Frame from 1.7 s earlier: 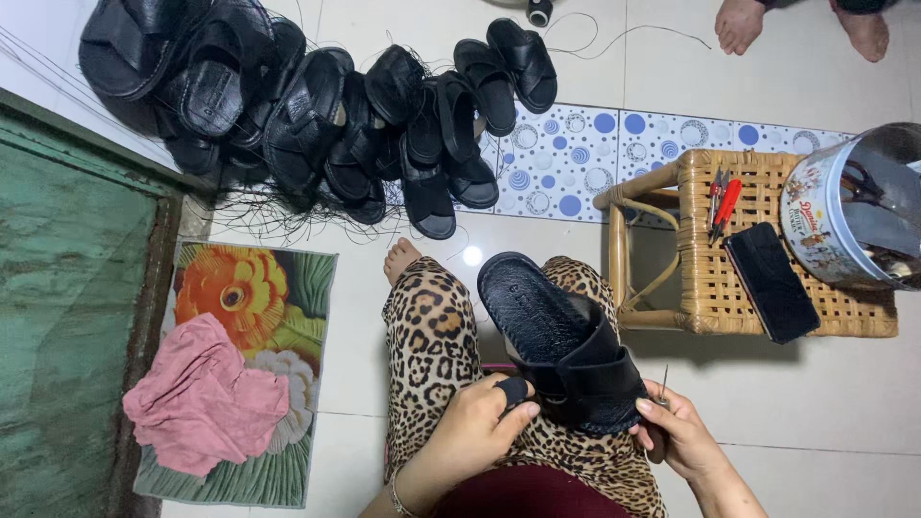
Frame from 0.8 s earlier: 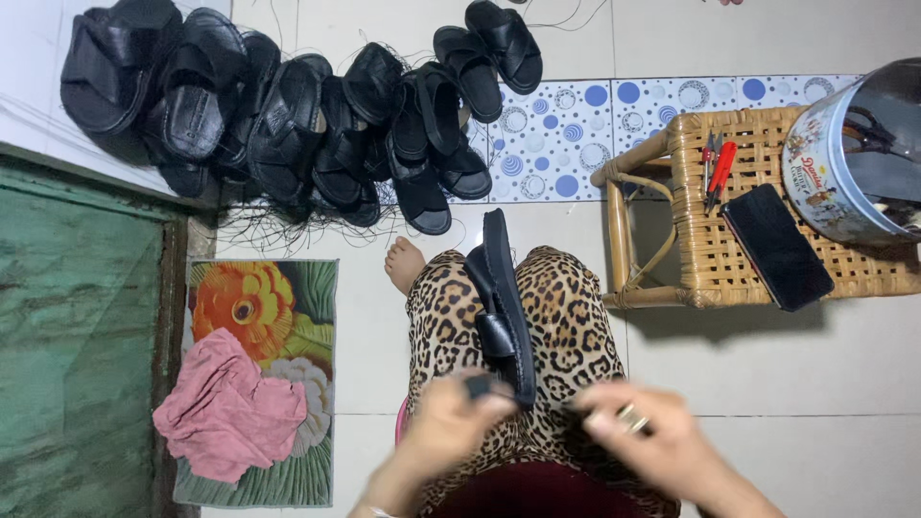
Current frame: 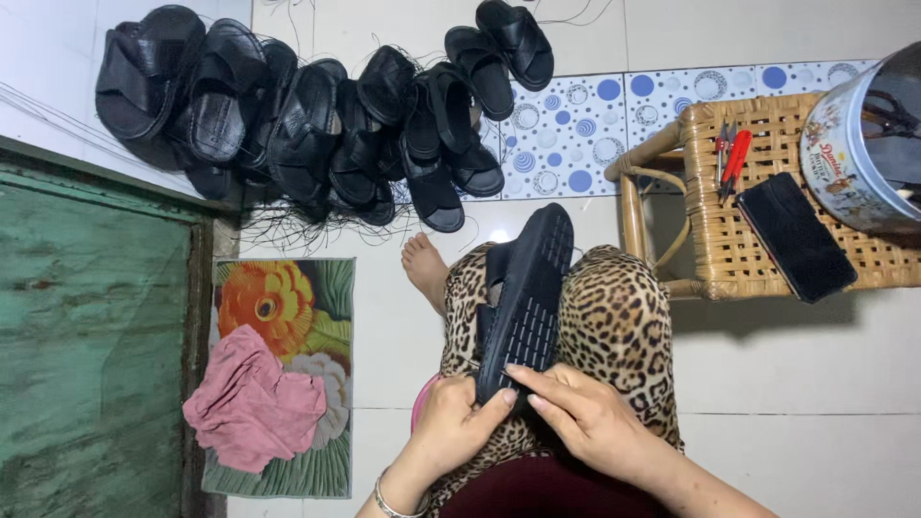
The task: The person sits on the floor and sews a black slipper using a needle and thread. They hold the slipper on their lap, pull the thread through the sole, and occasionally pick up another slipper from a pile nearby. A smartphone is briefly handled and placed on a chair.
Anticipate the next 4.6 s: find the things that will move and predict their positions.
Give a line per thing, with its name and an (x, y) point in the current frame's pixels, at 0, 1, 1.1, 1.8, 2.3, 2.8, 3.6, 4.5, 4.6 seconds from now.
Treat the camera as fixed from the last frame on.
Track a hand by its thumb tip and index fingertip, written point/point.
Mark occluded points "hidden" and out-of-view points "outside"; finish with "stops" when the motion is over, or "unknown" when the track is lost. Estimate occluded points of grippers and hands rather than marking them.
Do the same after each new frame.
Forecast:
wooden-handled sewing awl: (550, 396) (524, 381) (526, 381) (552, 374) (557, 373) (560, 375) (564, 376) (562, 386) (566, 396)
left hand: (510, 394)/(472, 419) (521, 396)/(498, 403) (524, 396)/(501, 400) (491, 380)/(496, 356) (447, 378)/(452, 388) (446, 480)/(453, 473) (497, 410)/(474, 430) (498, 387)/(509, 362) (501, 394)/(508, 367)
right hand: (535, 405)/(512, 369) (520, 390)/(509, 367) (521, 390)/(512, 366) (543, 385)/(539, 360) (547, 381)/(546, 357) (545, 383)/(538, 362) (547, 381)/(543, 361) (562, 397)/(547, 371) (575, 407)/(544, 379)

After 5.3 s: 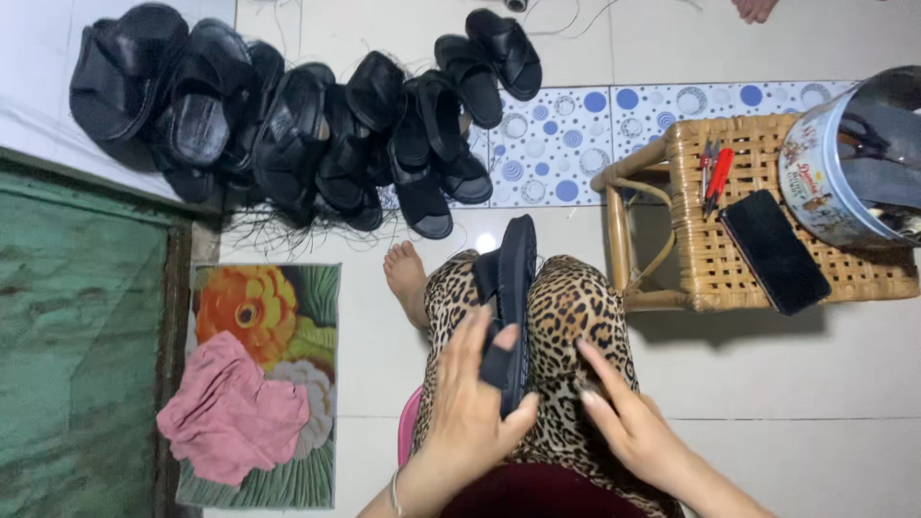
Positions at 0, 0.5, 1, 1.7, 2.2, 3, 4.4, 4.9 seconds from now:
black cross-strap slipper: (509, 305) (511, 310) (500, 307) (513, 306) (527, 320) (518, 354) (520, 363) (519, 367)
wooden-handled sewing awl: (593, 391) (665, 400) hidden hidden hidden hidden hidden hidden
red thread snips: (718, 177) (718, 177) (718, 177) (718, 177) (718, 177) (718, 177) (724, 212) (591, 300)
left hand: (532, 395)/(512, 326) (534, 402)/(531, 345) (544, 402)/(505, 321) (550, 403)/(538, 338) (479, 366)/(467, 317) (466, 327)/(439, 287) (510, 294)/(525, 287) (514, 305)/(517, 284)
right hand: (586, 396)/(581, 343) (664, 388)/(643, 390) (745, 379)/(736, 349) (584, 456)/(597, 473) (530, 396)/(551, 325) (612, 398)/(606, 337) (721, 208)/(722, 200) (592, 311)/(592, 279)

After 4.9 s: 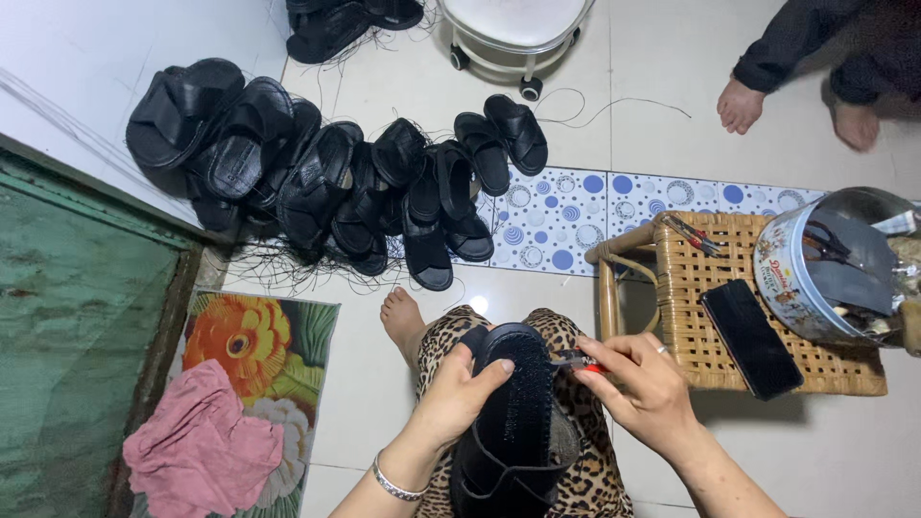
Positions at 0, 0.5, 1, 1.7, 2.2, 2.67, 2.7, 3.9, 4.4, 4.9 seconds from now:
red thread snips: (583, 363) (575, 352) (595, 359) (682, 310) (759, 303) stops
metal snips with dark red grips: (695, 237) (695, 237) (695, 237) (695, 237) (696, 241) (715, 251) (721, 252) (561, 352) (558, 399) (564, 340)
left hand: (511, 359)/(515, 340) (517, 364)/(520, 356) (525, 371)/(535, 351) (495, 369)/(495, 352) (499, 357)/(491, 358) (500, 356)/(492, 354) (500, 356)/(491, 356) (502, 349)/(511, 342) (501, 346)/(478, 353) (505, 349)/(503, 343)
right hand: (583, 373)/(585, 342) (574, 360)/(575, 343) (602, 371)/(589, 353) (666, 308)/(671, 293) (713, 251)/(724, 243) (698, 260)/(715, 258) (704, 268)/(712, 269) (558, 366)/(566, 335) (559, 411)/(552, 398) (557, 357)/(563, 334)

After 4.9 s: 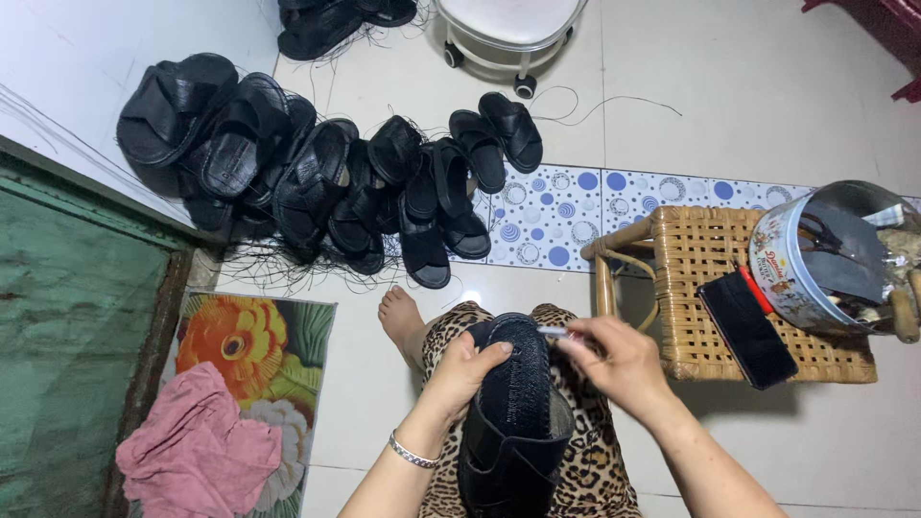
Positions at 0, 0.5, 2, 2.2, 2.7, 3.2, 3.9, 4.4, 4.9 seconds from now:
black cross-strap slipper: (512, 413) (502, 405) (557, 241) stops
black cross-strap slipper: (450, 180) (450, 180) (433, 184) (440, 185) (516, 153) (581, 174) stops
black cross-strap slipper: (420, 190) (420, 190) (420, 190) (420, 190) (420, 190) (420, 190) (420, 190) (428, 185) (457, 258)
metal snips with dark red grips: (567, 334) (711, 242) stops
left hand: (508, 344)/(505, 339) (489, 341)/(499, 330) (439, 208)/(428, 219) (444, 206)/(433, 214) (463, 184)/(454, 187) (420, 159)/(424, 129) (515, 133)/(508, 100) (430, 206)/(417, 220) (410, 293)/(394, 294)
right hand: (560, 350)/(566, 328) (707, 248)/(735, 235) (547, 349)/(557, 336) (552, 342)/(557, 335) (564, 343)/(570, 340) (564, 343)/(568, 342) (563, 346)/(569, 342) (565, 342)/(570, 339) (594, 303)/(587, 297)

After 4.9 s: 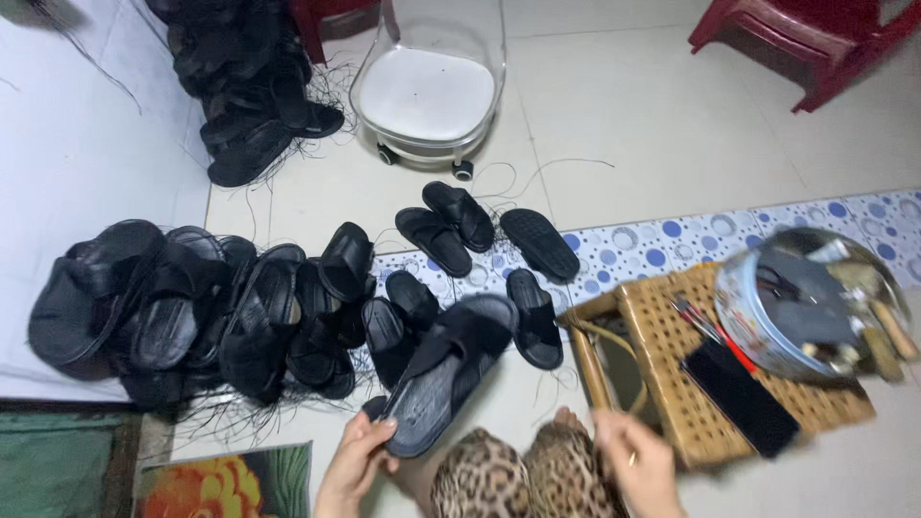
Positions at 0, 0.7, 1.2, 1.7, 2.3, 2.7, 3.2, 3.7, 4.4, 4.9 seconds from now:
black cross-strap slipper: (446, 374) outside outside outside outside outside outside outside outside outside
left hand: (395, 424)/(375, 425) outside outside outside outside outside outside outside outside/(588, 517) outside
right hand: (606, 433)/(597, 422) outside (609, 516)/(598, 484) (580, 513)/(600, 517) outside/(700, 450) outside outside outside outside outside

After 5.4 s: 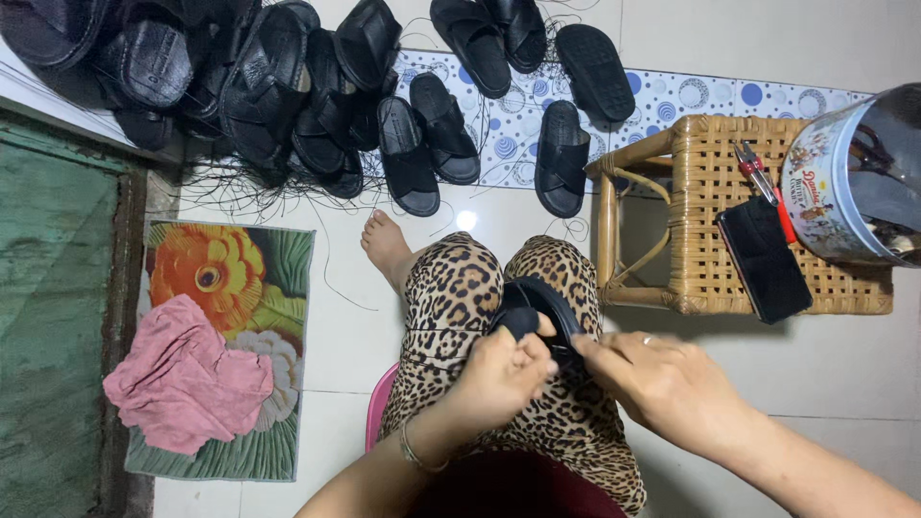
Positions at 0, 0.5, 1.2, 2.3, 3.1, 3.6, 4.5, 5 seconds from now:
wooden-handled sewing awl: (593, 355) (647, 359) (576, 377) (603, 363) (623, 347) (601, 350) (583, 339) (594, 346)
left hand: (550, 365)/(551, 340) (557, 359)/(541, 350) (526, 359)/(529, 372) (544, 349)/(503, 370) (344, 287)/(328, 312) (558, 373)/(537, 294) (566, 361)/(552, 289) (561, 396)/(567, 375)
right hand: (604, 368)/(579, 342) (622, 368)/(608, 352) (566, 371)/(563, 363) (614, 348)/(587, 373) (623, 364)/(587, 321) (612, 361)/(576, 335) (585, 347)/(589, 346) (593, 361)/(590, 337)

